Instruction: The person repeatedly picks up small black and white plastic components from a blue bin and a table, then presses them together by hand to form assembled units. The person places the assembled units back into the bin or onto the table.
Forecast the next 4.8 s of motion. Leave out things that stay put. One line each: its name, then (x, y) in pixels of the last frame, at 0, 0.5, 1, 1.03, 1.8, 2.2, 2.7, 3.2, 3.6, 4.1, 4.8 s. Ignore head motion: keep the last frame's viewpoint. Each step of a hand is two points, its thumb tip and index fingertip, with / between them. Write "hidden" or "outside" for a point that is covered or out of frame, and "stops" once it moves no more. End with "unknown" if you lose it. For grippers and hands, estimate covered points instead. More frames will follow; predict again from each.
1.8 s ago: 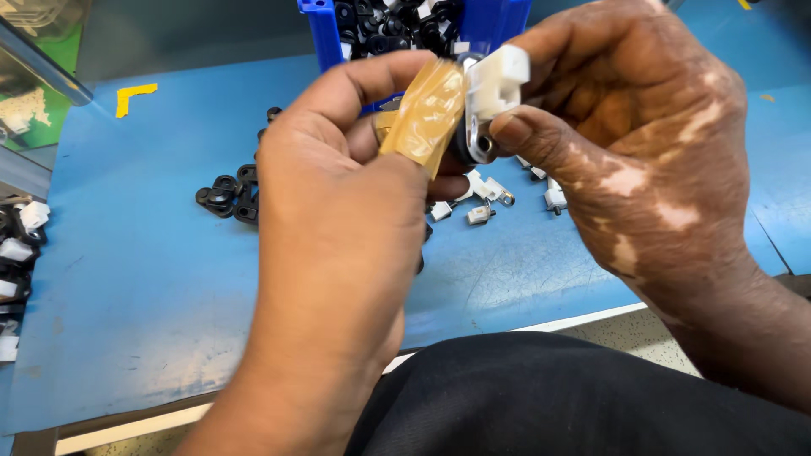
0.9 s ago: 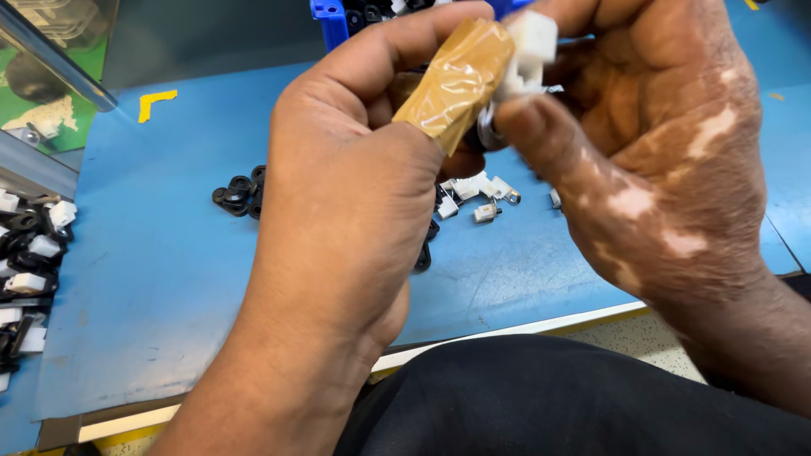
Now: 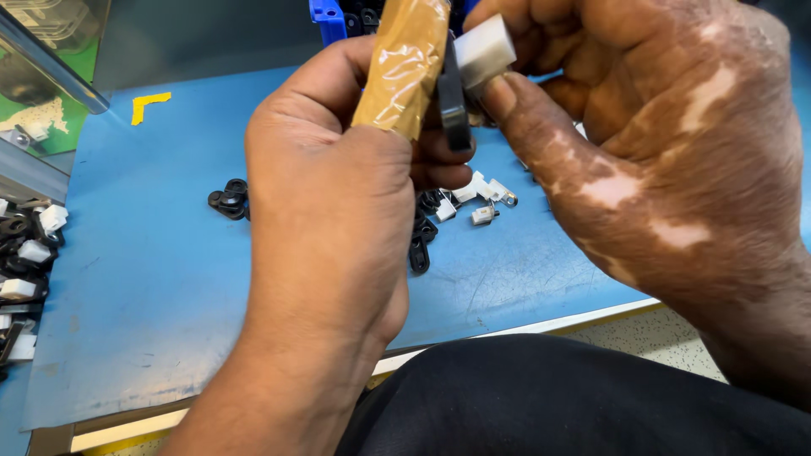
white plastic block with metal tab: (483, 53) (480, 34) (537, 5) outside (580, 36) (539, 59) (682, 79) (625, 177) hidden hidden hidden
black oval rubber piece: (452, 95) (464, 97) (484, 84) (485, 82) (497, 28) (496, 43) (688, 19) (606, 174) hidden hidden hidden
white plastic block with metal tab: (483, 215) (483, 215) (483, 215) (483, 215) (483, 215) (483, 215) (483, 215) (483, 215) (483, 215) (560, 165) (604, 147)
black oval rubber piece: hidden hidden hidden hidden hidden hidden hidden hidden hidden (403, 173) (490, 203)
left hand: (426, 77)/(443, 68) (429, 108)/(418, 37) (476, 51)/outside (476, 67)/outside (494, 18)/outside (460, 74)/(465, 6) (580, 81)/(582, 49) (568, 141)/(544, 120) (473, 238)/(464, 220) (419, 199)/(428, 167) (482, 229)/(478, 176)
right hand: (487, 92)/(488, 36) (488, 72)/(496, 20) (527, 48)/(548, 5) (530, 46)/outside (541, 52)/(542, 38) (515, 80)/(528, 28) (625, 159)/(705, 59) (608, 223)/(605, 167) (548, 168)/(552, 135) (518, 194)/(532, 178) (521, 194)/(513, 165)

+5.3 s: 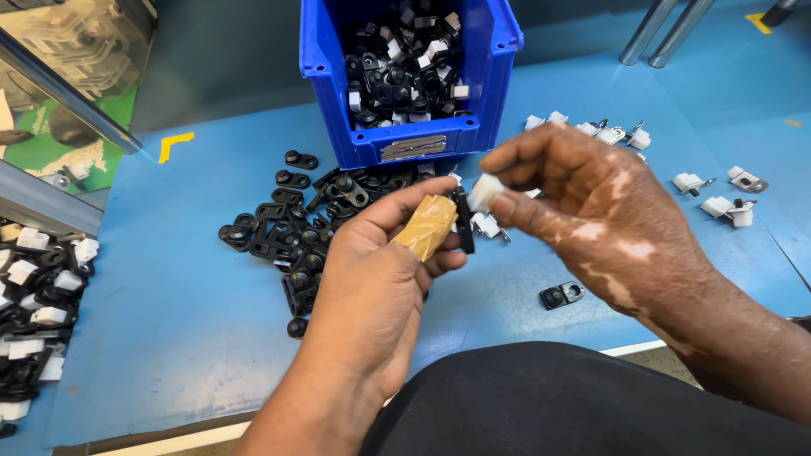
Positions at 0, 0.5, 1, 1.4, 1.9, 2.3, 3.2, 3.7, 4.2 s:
white plastic block with metal tab: (485, 193) (469, 181) (446, 125) (418, 131) (507, 102) (603, 126) (446, 175) (495, 155) hidden
black oval rubber piece: (464, 222) (428, 180) (412, 156) (383, 188) (458, 128) (534, 133) (417, 152) (472, 122) hidden
left hand: (443, 224)/(457, 187) (404, 207)/(442, 189) (393, 181)/(396, 100) (379, 143)/(382, 98) (430, 143)/(430, 115) (496, 169)/(474, 106) (401, 150)/(390, 111) (440, 173)/(417, 121) (398, 255)/(409, 241)
right hand: (490, 207)/(491, 179) (479, 201)/(477, 157) (442, 157)/(437, 119) (390, 164)/(429, 109) (464, 130)/(512, 77) (561, 150)/(574, 122) (433, 212)/(463, 158) (414, 210)/(451, 148) (531, 255)/(532, 222)

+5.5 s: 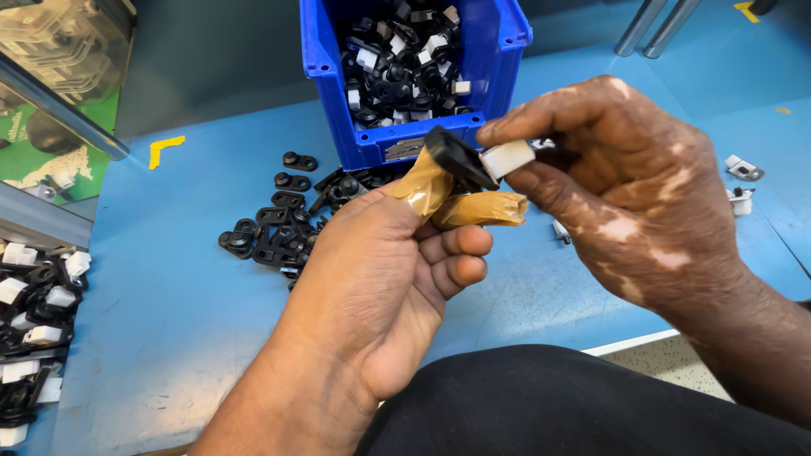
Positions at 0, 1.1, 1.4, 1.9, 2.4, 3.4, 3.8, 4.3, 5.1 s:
white plastic block with metal tab: (508, 158) (539, 97) (554, 81) (585, 102) (590, 151) hidden hidden hidden hidden
black oval rubber piece: (459, 158) (502, 169) (509, 135) (511, 90) (609, 78) hidden hidden hidden hidden
white plastic block with metal tab: hidden hidden hidden hidden hidden (475, 211) (490, 188) (504, 185) (542, 125)
black oval rubber piece: hidden hidden hidden hidden hidden hidden (460, 228) (471, 189) (505, 157)
left hand: (422, 205)/(459, 192) (485, 135)/(477, 92) (465, 145)/(459, 106) (460, 148)/(450, 79) (550, 113)/(549, 37) (423, 263)/(427, 241) (424, 235)/(432, 212) (450, 189)/(484, 191) (473, 171)/(477, 111)
right hand: (515, 174)/(523, 123) (522, 145)/(566, 71) (523, 119)/(566, 62) (532, 110)/(540, 77) (540, 190)/(614, 97) (481, 207)/(483, 190) (492, 210)/(495, 173) (513, 192)/(502, 154) (542, 162)/(572, 103)

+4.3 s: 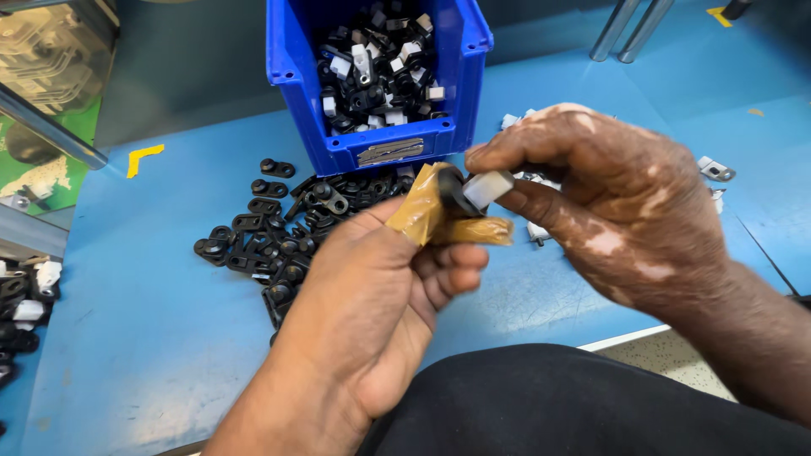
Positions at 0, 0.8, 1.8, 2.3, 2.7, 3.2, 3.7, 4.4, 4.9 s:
white plastic block with metal tab: (488, 189) (521, 129) (606, 95) (582, 176) (583, 163) (518, 165) (472, 255) hidden hidden
black oval rubber piece: (456, 193) (487, 161) (535, 95) (570, 138) (558, 139) (500, 138) (459, 254) hidden hidden
white plastic block with metal tab: hidden (449, 249) (449, 249) (449, 249) (449, 249) (449, 249) (449, 249) (457, 235) (527, 207)
left hand: (436, 193)/(470, 194) (456, 175)/(459, 116) (484, 136)/(473, 88) (544, 117)/(533, 66) (532, 86)/(547, 32) (454, 185)/(439, 112) (358, 220)/(377, 209) (399, 247)/(398, 235) (423, 276)/(405, 250)
right hand: (498, 196)/(485, 158) (522, 166)/(551, 107) (560, 130)/(570, 98) (535, 217)/(617, 118) (552, 219)/(623, 105) (487, 224)/(559, 129) (468, 277)/(483, 227) (454, 251)/(461, 230) (538, 216)/(520, 204)

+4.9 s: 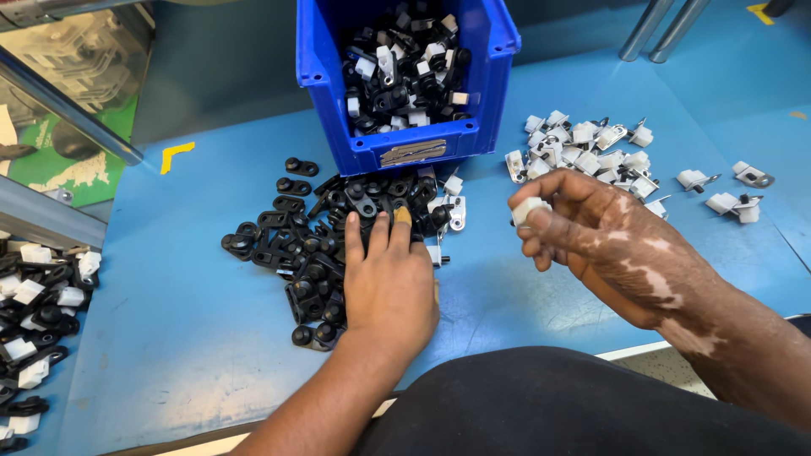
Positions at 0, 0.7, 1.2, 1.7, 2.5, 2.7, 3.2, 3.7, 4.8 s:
white plastic block with metal tab: (530, 213) (559, 250) (535, 243) (505, 228) (501, 181) (513, 141) (545, 154) (564, 146) (551, 124)
black oval rubber piece: hidden hidden (504, 236) (479, 216) (484, 212) (516, 212) (512, 221) (521, 190) (513, 122)
left hand: (427, 279)/(410, 253) (428, 270)/(431, 249) (479, 269)/(490, 237) (489, 235)/(477, 184) (454, 203)/(471, 187) (493, 189)/(482, 138) (484, 192)/(475, 158) (502, 161)/(495, 128) (466, 152)/(452, 99)
right hand: (537, 223)/(523, 210) (551, 263)/(550, 254) (545, 261)/(536, 231) (530, 213)/(505, 217) (516, 203)/(497, 161) (525, 165)/(508, 138) (531, 196)/(559, 123) (543, 176)/(591, 114) (524, 158)/(541, 132)

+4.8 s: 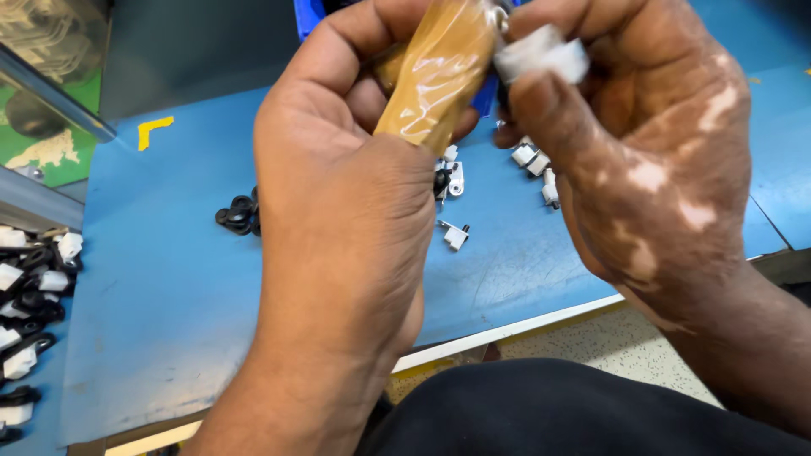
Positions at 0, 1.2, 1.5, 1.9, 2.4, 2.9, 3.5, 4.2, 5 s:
white plastic block with metal tab: (542, 58) (435, 20) hidden hidden hidden hidden hidden hidden hidden
white plastic block with metal tab: (455, 237) (455, 237) (455, 237) (466, 205) (453, 160) (469, 93) (499, 82) hidden (640, 68)
black oval rubber piece: hidden hidden hidden (403, 214) (431, 169) (443, 110) (457, 127) (529, 44) (579, 56)
left hand: (452, 95)/(435, 37) (394, 205)/(379, 188) (374, 192)/(382, 166) (384, 206)/(403, 181) (408, 177)/(438, 168) (444, 149)/(438, 86) (457, 102)/(438, 61) (482, 52)/outside (533, 56)/outside
right hand: (516, 92)/(531, 69) (464, 40)/outside (459, 251)/(450, 212) (470, 224)/(457, 196) (476, 179)/(467, 139) (487, 145)/(485, 102) (489, 143)/(548, 60) (538, 50)/(544, 35) (552, 145)/(610, 56)

